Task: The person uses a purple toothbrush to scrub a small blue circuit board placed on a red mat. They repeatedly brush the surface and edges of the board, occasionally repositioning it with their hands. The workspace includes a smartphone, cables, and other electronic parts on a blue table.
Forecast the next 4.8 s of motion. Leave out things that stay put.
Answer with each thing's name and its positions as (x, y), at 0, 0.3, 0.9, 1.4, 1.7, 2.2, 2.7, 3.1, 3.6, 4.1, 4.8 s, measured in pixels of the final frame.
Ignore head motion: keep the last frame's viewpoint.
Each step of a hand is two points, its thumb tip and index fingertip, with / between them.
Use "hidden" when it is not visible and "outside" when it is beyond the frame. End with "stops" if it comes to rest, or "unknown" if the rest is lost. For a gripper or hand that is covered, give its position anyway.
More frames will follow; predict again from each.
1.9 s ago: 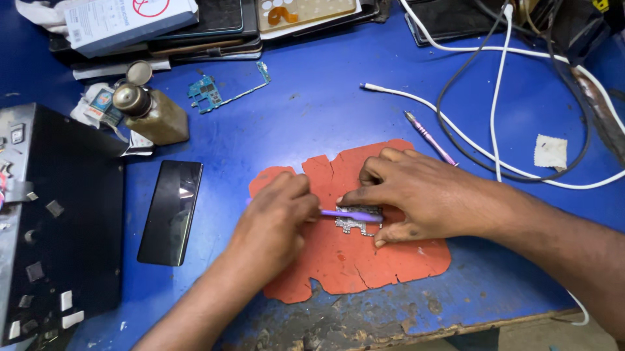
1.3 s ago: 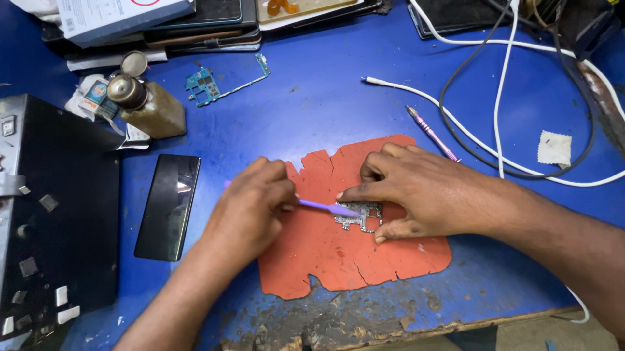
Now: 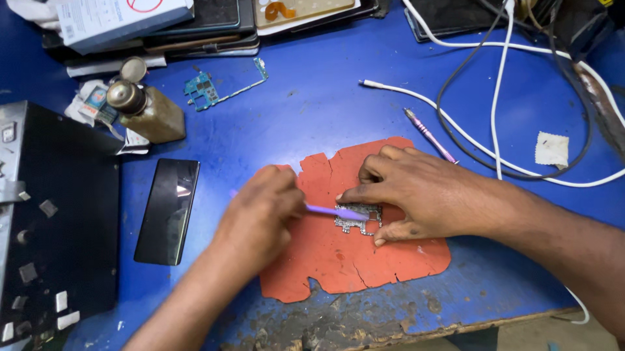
purple toothbrush: (312, 209) (312, 205) (315, 208) (314, 205) (315, 205) (333, 203) (330, 205) (333, 209) (316, 207) (303, 200) (311, 211)
small dark circuit board with silver chips: (358, 218) (358, 218) (358, 218) (358, 218) (356, 217) (356, 219) (355, 219) (356, 220) (353, 219) (355, 205) (357, 209)
left hand: (283, 210)/(294, 210) (281, 213)/(292, 209) (281, 211)/(291, 209) (285, 212)/(296, 210) (290, 213)/(301, 208) (298, 215)/(310, 207) (300, 220)/(311, 210) (299, 220)/(310, 214) (287, 216)/(298, 212) (269, 206)/(279, 203) (275, 222)/(294, 212)
right hand: (380, 249)/(338, 201) (381, 250)/(348, 193) (381, 248)/(360, 196) (380, 248)/(345, 191) (381, 244)/(344, 187) (379, 245)/(345, 186) (378, 247)/(340, 197) (381, 248)/(337, 201) (379, 250)/(356, 200) (368, 192)/(359, 172) (388, 211)/(334, 187)

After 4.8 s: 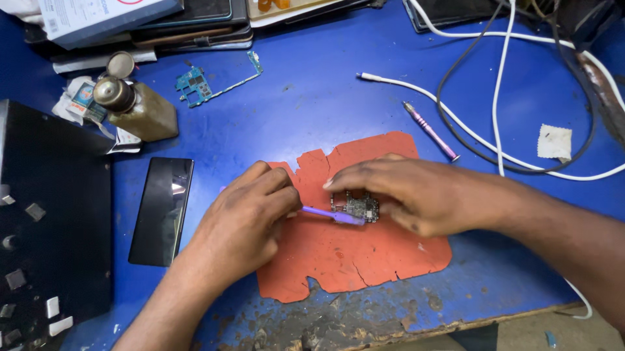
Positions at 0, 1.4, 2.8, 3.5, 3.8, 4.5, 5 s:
purple toothbrush: (310, 210) (333, 199) (338, 208) (331, 208) (326, 210) (315, 208) (317, 208)
left hand: (272, 222)/(292, 212) (293, 216)/(312, 204) (305, 221)/(321, 211) (286, 219)/(313, 204) (286, 220)/(308, 209) (289, 222)/(303, 211) (290, 226)/(309, 214)
right hand: (388, 208)/(332, 185) (388, 221)/(340, 188) (387, 226)/(326, 194) (384, 227)/(327, 190) (385, 229)/(330, 192) (383, 227)/(331, 192) (383, 220)/(331, 190)

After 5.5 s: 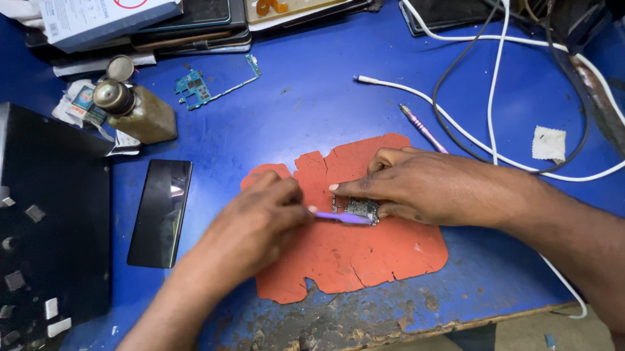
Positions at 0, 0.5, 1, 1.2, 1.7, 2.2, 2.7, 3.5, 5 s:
purple toothbrush: (323, 214) (331, 218) (314, 207) (321, 213) (335, 219) (327, 216) (315, 214) (336, 218) (317, 207)

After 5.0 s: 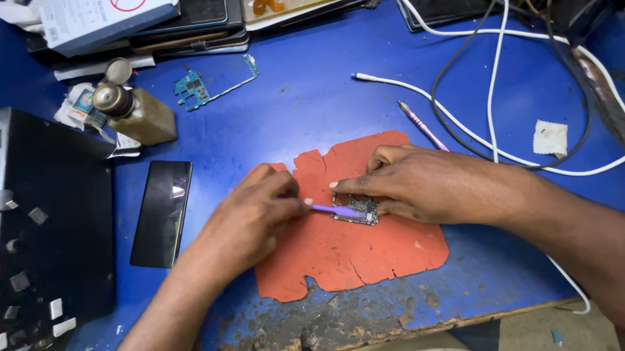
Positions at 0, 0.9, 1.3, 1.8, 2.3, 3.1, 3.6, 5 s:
purple toothbrush: (318, 207) (323, 197) (334, 199) (338, 203) (326, 201) (337, 205) (336, 204) (327, 210)
left hand: (292, 221)/(310, 210) (295, 213)/(317, 198) (299, 215)/(320, 202) (296, 218)/(323, 204) (295, 217)/(323, 200) (295, 223)/(324, 204) (293, 218)/(320, 205) (288, 224)/(314, 211)
right hand: (384, 215)/(333, 190) (395, 209)/(329, 189) (396, 230)/(321, 189) (382, 238)/(319, 189) (382, 236)/(322, 189) (382, 240)/(330, 192) stops

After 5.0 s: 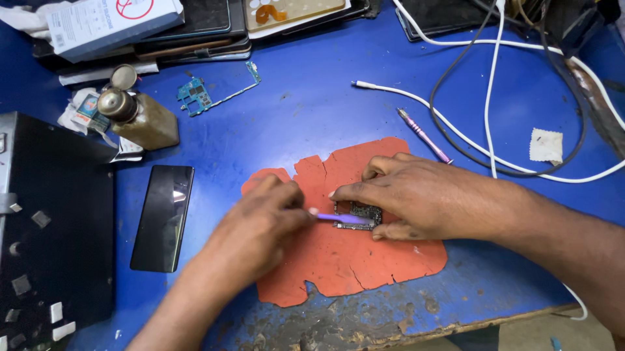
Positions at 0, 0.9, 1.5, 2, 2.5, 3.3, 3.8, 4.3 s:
purple toothbrush: (324, 216) (338, 222) (338, 220) (328, 213) (319, 209) (341, 212) (326, 213) (333, 218)
left hand: (286, 230)/(311, 217) (285, 237)/(317, 221) (288, 235)/(316, 218) (288, 234)/(313, 217) (290, 232)/(313, 216) (298, 232)/(321, 214) (293, 230)/(318, 216) (300, 235)/(323, 220)

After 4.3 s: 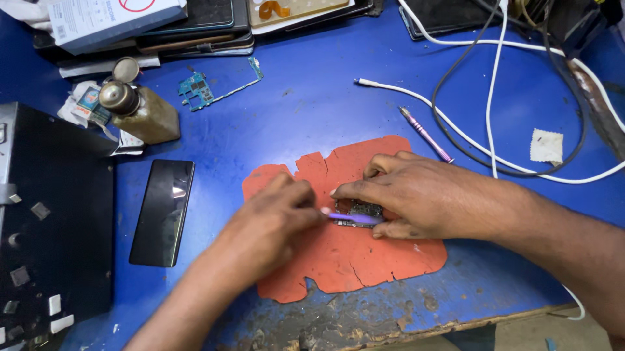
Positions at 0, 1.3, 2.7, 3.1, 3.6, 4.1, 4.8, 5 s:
purple toothbrush: (334, 215) (335, 221) (329, 208) (341, 214) (328, 206) (331, 209) (325, 206) (341, 212)
left hand: (301, 232)/(324, 216) (289, 235)/(317, 220) (294, 225)/(314, 213) (290, 230)/(320, 215) (289, 223)/(317, 208) (289, 226)/(316, 212) (293, 222)/(318, 209) (295, 228)/(322, 215)

